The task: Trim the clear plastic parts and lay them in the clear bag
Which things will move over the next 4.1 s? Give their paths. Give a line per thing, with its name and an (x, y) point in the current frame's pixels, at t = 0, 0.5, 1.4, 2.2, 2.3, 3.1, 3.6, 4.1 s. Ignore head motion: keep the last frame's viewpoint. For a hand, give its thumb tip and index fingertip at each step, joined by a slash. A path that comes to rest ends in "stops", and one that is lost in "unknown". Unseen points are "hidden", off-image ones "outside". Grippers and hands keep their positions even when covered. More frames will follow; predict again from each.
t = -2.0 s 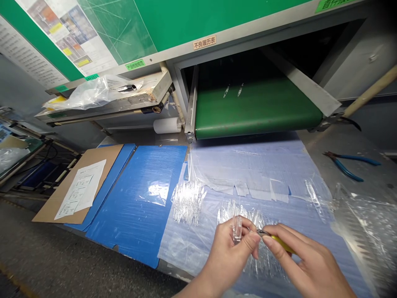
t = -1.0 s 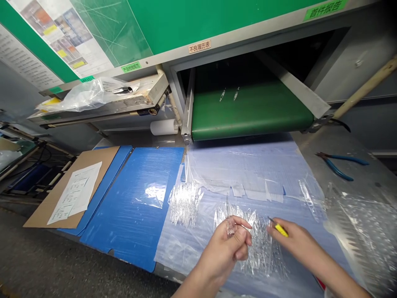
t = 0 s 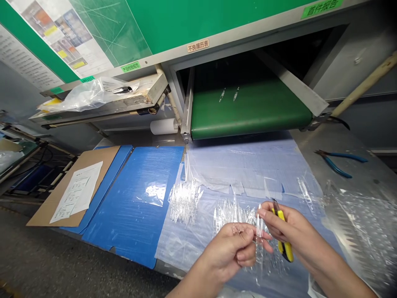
yellow utility knife: (283, 232) (283, 239) (284, 248) (341, 226) (310, 223) (282, 245) (284, 230) (270, 221)
clear plastic part: (260, 240) (255, 233) (259, 238) (249, 255) (247, 256) (260, 250) hidden hidden
clear plastic part: (238, 230) (233, 225) (240, 231) (237, 242) (234, 234) (241, 233) (233, 229) hidden
left hand: (256, 228)/(269, 239) (261, 232)/(258, 232) (269, 239)/(261, 244) (264, 250)/(260, 260) (262, 247)/(258, 256) (257, 232)/(267, 249) (235, 209)/(257, 230) (246, 221)/(273, 251)
right hand: (257, 207)/(264, 220) (266, 231)/(262, 238) (263, 243)/(264, 259) (305, 217)/(299, 216) (293, 220)/(295, 225) (260, 221)/(264, 234) (268, 223)/(268, 228) (246, 211)/(258, 226)

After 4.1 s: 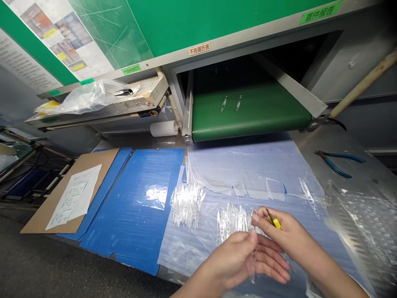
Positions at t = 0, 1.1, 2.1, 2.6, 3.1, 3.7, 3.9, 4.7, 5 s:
yellow utility knife: (277, 223) (278, 246) (332, 218) (289, 226) (313, 230) (301, 231) (295, 234) (287, 248) (288, 247)
clear plastic part: (254, 247) (254, 235) (249, 234) (257, 230) (275, 244) (268, 247) (260, 236) stops
clear plastic part: hidden (236, 232) (237, 235) (246, 244) (248, 244) (251, 243) (246, 235) (243, 237) (243, 237)
left hand: (253, 224)/(281, 254) (254, 228)/(254, 235) (255, 233)/(256, 248) (265, 245)/(266, 254) (251, 228)/(245, 234) (281, 253)/(283, 257) (271, 239)/(271, 238) (264, 234)/(263, 243) (265, 233)/(263, 244)
right hand: (252, 214)/(264, 228) (261, 238)/(262, 255) (301, 212)/(296, 210) (262, 209)/(264, 215) (296, 208)/(294, 223) (286, 217)/(277, 222) (283, 224)/(273, 235) (269, 243)/(268, 258) (269, 242)/(269, 259)

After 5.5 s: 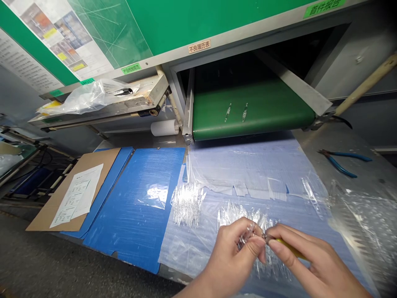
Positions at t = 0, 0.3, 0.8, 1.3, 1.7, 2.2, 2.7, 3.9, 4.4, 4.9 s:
yellow utility knife: (288, 248) (290, 246) (292, 243) (300, 243) (279, 219) (271, 156) (265, 147) (286, 166) hidden hidden
clear plastic part: (261, 235) (262, 236) (267, 237) (278, 250) hidden hidden hidden hidden hidden hidden
clear plastic part: (243, 239) (245, 246) (249, 245) (230, 233) hidden hidden hidden hidden hidden hidden
clear plastic part: (228, 112) (228, 112) (228, 112) (228, 112) (228, 112) (228, 112) (228, 112) (244, 122) (232, 171) (226, 171)
clear plastic part: (244, 113) (244, 113) (244, 113) (244, 113) (244, 113) (244, 113) (244, 113) (259, 122) (243, 171) (249, 166)
clear plastic part: hidden hidden hidden hidden hidden hidden hidden (270, 160) (271, 166) (273, 177)
left hand: (265, 236)/(263, 247) (268, 245)/(266, 262) (274, 245)/(272, 255) (236, 225)/(237, 221) (228, 228)/(222, 213) (232, 230)/(229, 217) (229, 148)/(233, 143) (247, 135)/(249, 136) (233, 181)/(235, 184) (266, 178)/(270, 182)

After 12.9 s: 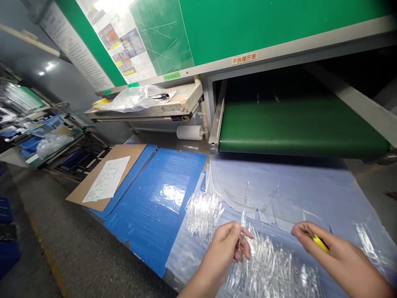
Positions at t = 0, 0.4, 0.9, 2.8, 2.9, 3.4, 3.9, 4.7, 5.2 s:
yellow utility knife: (320, 243) (252, 194) (277, 214) (312, 263) (311, 265) (310, 264) (334, 233) (286, 205) (304, 234)
clear plastic part: (246, 195) (248, 194) (254, 204) (278, 243) (278, 245) (277, 244) (261, 238) (223, 206) hidden
clear plastic part: (270, 199) (270, 199) (270, 199) (270, 199) (270, 199) (270, 199) (270, 199) (272, 201) (281, 231)
clear plastic part: (242, 235) (235, 231) (200, 203) hidden hidden hidden hidden hidden hidden
left hand: (242, 221)/(252, 239) (236, 225)/(240, 236) (205, 203)/(208, 203) (282, 243)/(280, 244) (282, 245)/(280, 246) (278, 248)/(280, 250) (265, 254)/(269, 259) (231, 212)/(236, 215) (289, 232)/(292, 241)
right hand: (295, 230)/(301, 241) (243, 194)/(250, 196) (249, 194)/(255, 206) (285, 256)/(281, 256) (285, 256)/(279, 254) (284, 255)/(279, 257) (303, 225)/(306, 223) (278, 203)/(276, 204) (273, 204)/(275, 209)

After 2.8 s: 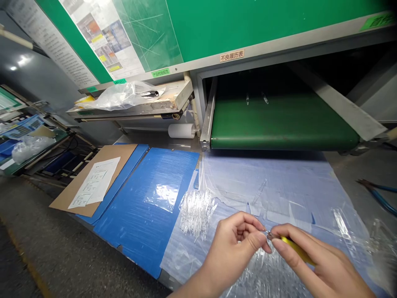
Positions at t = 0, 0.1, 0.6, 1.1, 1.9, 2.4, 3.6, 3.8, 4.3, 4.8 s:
yellow utility knife: (295, 249) (295, 250) (294, 250) (314, 220) (273, 197) (289, 222) (337, 265) (332, 267) (310, 255) (309, 253)
clear plastic part: (264, 233) (264, 235) (263, 234) (249, 230) (214, 202) hidden hidden hidden hidden hidden
clear plastic part: (259, 195) (259, 195) (259, 195) (259, 195) (260, 194) (267, 221) (266, 217) (264, 217) (276, 231) (271, 239)
left hand: (269, 233)/(267, 234) (269, 235)/(267, 236) (266, 238)/(267, 240) (254, 245)/(258, 249) (222, 208)/(228, 210) (275, 222)/(278, 230) (265, 214)/(267, 213) (263, 211)/(265, 208) (279, 230)/(280, 236) (279, 230)/(277, 239)
right hand: (271, 245)/(268, 245) (272, 245)/(267, 244) (271, 244)/(267, 246) (288, 215)/(290, 212) (266, 195)/(264, 197) (261, 196)/(263, 201) (307, 234)/(296, 229) (298, 236)/(293, 243) (286, 245)/(281, 251) (283, 242)/(284, 256)

